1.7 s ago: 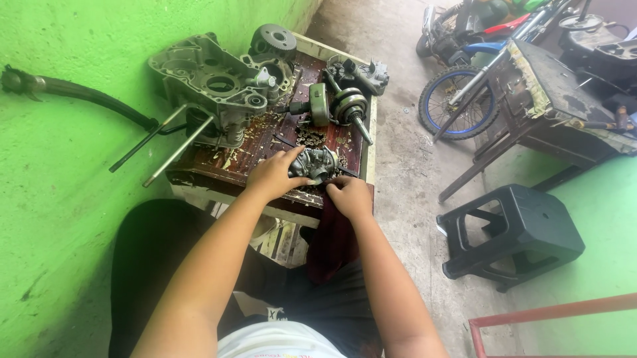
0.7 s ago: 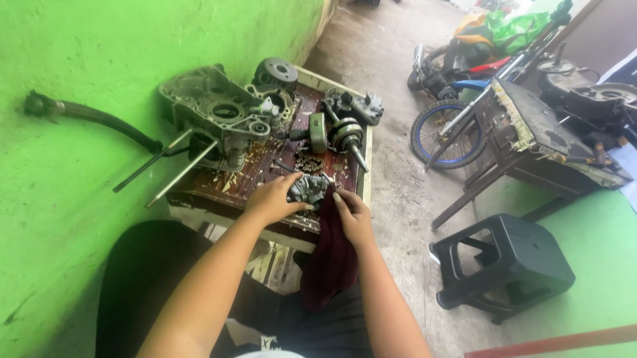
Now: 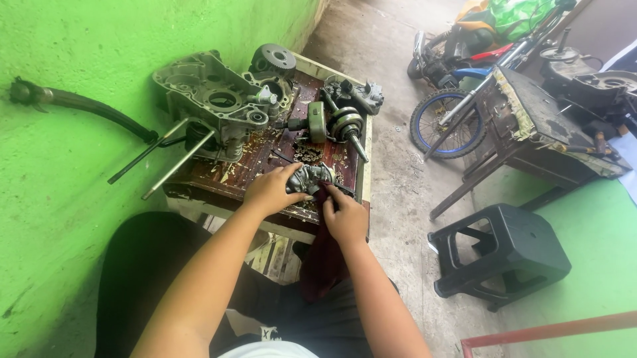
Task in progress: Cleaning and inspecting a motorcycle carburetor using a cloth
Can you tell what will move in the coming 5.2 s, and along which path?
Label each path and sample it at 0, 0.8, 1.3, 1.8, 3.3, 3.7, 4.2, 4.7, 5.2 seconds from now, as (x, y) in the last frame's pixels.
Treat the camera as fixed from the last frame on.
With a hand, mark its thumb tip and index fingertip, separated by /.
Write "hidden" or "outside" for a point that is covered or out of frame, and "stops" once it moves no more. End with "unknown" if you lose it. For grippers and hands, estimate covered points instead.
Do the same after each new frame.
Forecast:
maroon cloth: (323, 254) (325, 248) (322, 243) (324, 247) (325, 243) (322, 250) (318, 242) (320, 239) (318, 252)
left hand: (308, 199)/(299, 165) (307, 200)/(301, 166) (306, 202)/(305, 166) (308, 204)/(308, 169) (310, 201)/(308, 164) (303, 197)/(302, 164) (312, 198)/(295, 164) (309, 178)/(297, 168) (292, 160)/(290, 164)
right hand: (329, 200)/(327, 188) (329, 193)/(325, 176) (338, 170)/(335, 162) (316, 187)/(323, 178) (338, 172)/(339, 170) (311, 197)/(307, 184) (330, 179)/(331, 163) (341, 176)/(343, 166) (300, 200)/(299, 194)

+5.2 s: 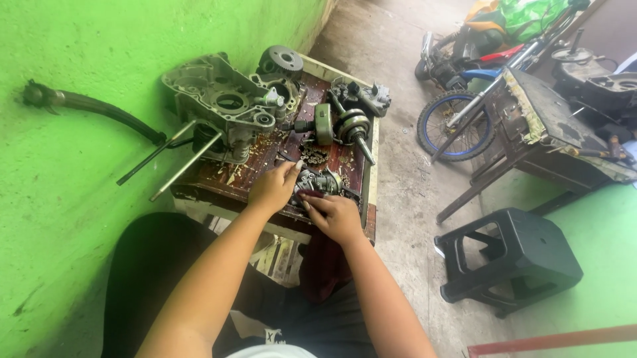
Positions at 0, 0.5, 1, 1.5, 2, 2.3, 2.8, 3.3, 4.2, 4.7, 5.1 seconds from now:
metal carburetor: (317, 184) (311, 186) (319, 181) (316, 190) (316, 190) (316, 190) (316, 190) (314, 192) (302, 196) (305, 192) (306, 190)
maroon cloth: (324, 259) (323, 255) (323, 248) (281, 195) (260, 176) (285, 163) (237, 114) (229, 186) stops
left hand: (298, 166)/(296, 169) (318, 202)/(317, 173) (315, 190)/(299, 185) (276, 115)/(287, 108) (265, 96)/(276, 87) (260, 79)/(270, 70) (230, 74)/(213, 66) (302, 181)/(301, 175) (306, 189)/(305, 170) (300, 190)/(301, 183) (302, 194)/(299, 185)
right hand: (307, 206)/(305, 200) (321, 197)/(323, 174) (343, 187)/(339, 168) (375, 178)/(364, 170) (371, 173)/(360, 168) (371, 176)/(360, 170) (368, 176)/(356, 169) (310, 190)/(317, 168) (317, 188)/(314, 176) (317, 187)/(315, 174) (319, 184)/(316, 171)

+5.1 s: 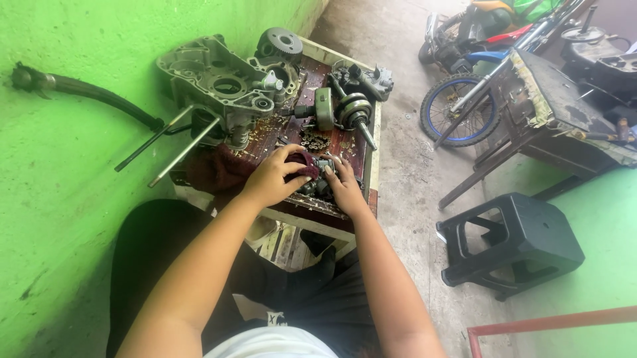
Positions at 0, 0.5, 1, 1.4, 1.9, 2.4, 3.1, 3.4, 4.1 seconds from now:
left hand: (308, 179)/(305, 169) (307, 176)/(304, 166) (307, 178)/(312, 160) (305, 169)/(306, 163) (304, 178)/(307, 165) (307, 174)/(310, 158) (299, 163)/(303, 161) (307, 168)/(302, 161) (300, 146)/(298, 161)

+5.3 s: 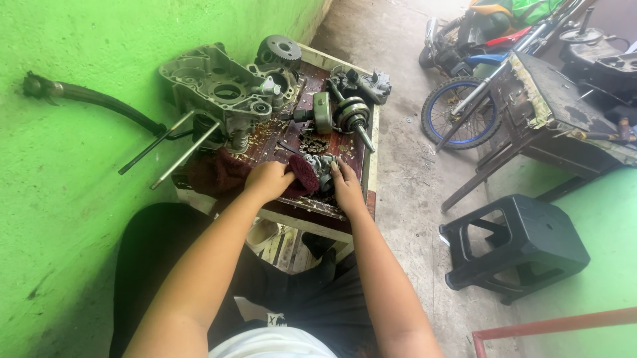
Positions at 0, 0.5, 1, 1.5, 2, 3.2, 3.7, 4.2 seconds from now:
left hand: (292, 177)/(286, 178) (305, 190)/(293, 173) (300, 191)/(294, 181) (290, 188)/(292, 178) (290, 189)/(288, 177) (293, 189)/(288, 183) (310, 192)/(289, 185) (296, 190)/(287, 185)

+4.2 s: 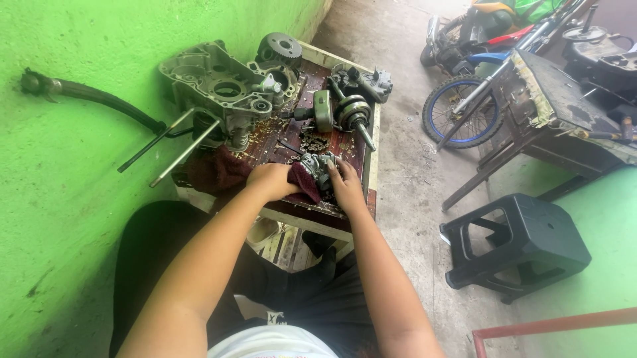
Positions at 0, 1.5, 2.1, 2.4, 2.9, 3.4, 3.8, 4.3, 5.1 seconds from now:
right hand: (328, 165)/(332, 160) (333, 162)/(334, 160) (315, 171)/(325, 152) (320, 168)/(328, 150) (327, 166)/(332, 150) (316, 175)/(332, 152) (320, 171)/(338, 153) stops

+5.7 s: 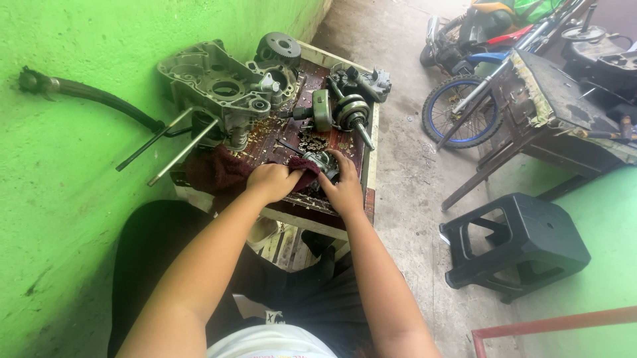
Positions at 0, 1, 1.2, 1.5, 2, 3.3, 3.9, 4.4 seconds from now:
left hand: (302, 174)/(285, 184) (296, 166)/(280, 179) (299, 167)/(283, 180) (301, 171)/(285, 180) (305, 163)/(285, 174) (304, 166)/(287, 160) stops
right hand: (316, 175)/(329, 152) (311, 172)/(327, 152) (312, 174)/(326, 153) (314, 175)/(324, 153) (316, 170)/(324, 151) (322, 167)/(315, 156) stops

